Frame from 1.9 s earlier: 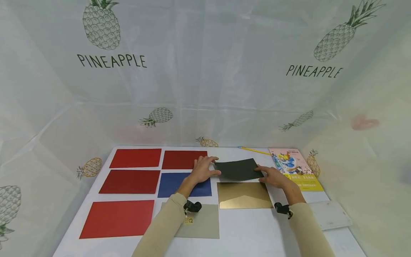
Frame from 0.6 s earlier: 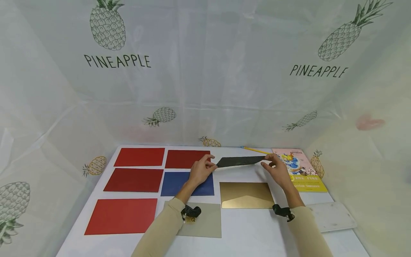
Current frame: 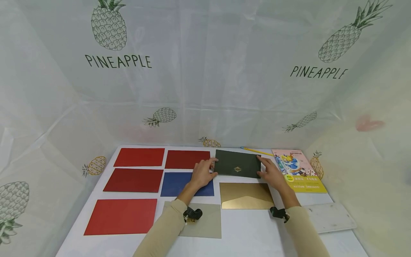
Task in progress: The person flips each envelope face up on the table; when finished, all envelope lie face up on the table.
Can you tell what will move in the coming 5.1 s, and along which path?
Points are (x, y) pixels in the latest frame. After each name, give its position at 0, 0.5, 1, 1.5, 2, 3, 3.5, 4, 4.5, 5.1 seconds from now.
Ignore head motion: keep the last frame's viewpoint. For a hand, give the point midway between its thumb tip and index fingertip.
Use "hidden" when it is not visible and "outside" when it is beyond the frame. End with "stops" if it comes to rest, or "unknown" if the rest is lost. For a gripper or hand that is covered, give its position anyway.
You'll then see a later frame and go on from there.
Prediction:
left hand: (219, 168) (217, 169) (217, 171) (217, 171) (217, 171) (215, 168) (187, 159) (161, 163) (163, 164) (166, 165)
right hand: (260, 166) (260, 167) (260, 172) (260, 173) (260, 172) (255, 170) (221, 166) (210, 166) stops

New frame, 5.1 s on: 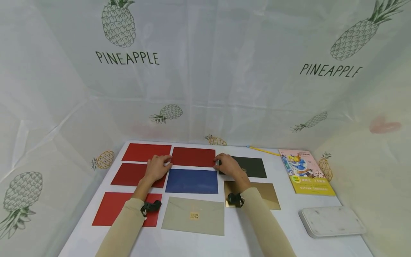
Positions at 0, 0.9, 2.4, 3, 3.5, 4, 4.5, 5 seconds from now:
left hand: (171, 162) (169, 159) (173, 153) (170, 152) (173, 157) stops
right hand: (215, 166) (215, 166) (220, 154) (220, 151) (216, 159) stops

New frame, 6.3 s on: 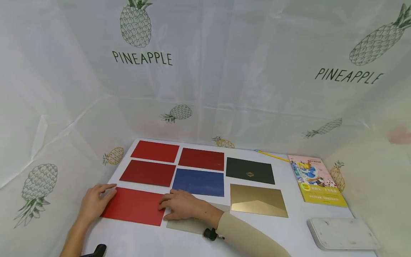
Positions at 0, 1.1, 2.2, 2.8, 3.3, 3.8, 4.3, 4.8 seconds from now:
bright red envelope: (135, 206) (127, 201) (134, 209) (137, 210) stops
left hand: (112, 190) (98, 196) (108, 202) (115, 188) (123, 172) (118, 176) (118, 174) (122, 172)
right hand: (159, 218) (155, 219) (162, 205) (163, 191) (165, 186) (166, 184) (168, 170) (169, 171)

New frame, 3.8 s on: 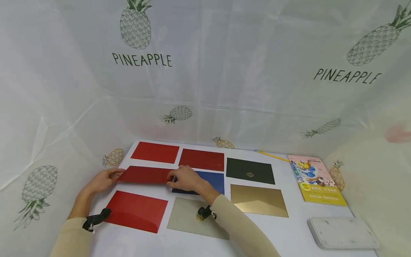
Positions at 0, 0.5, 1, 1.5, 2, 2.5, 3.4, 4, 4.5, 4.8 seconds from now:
left hand: (118, 177) (118, 175) (122, 173) (123, 178) (131, 161) (132, 156) (128, 157) stops
right hand: (166, 185) (168, 171) (169, 172) (171, 173) (170, 160) (170, 164) (171, 166) (173, 159) (176, 152) (176, 155)

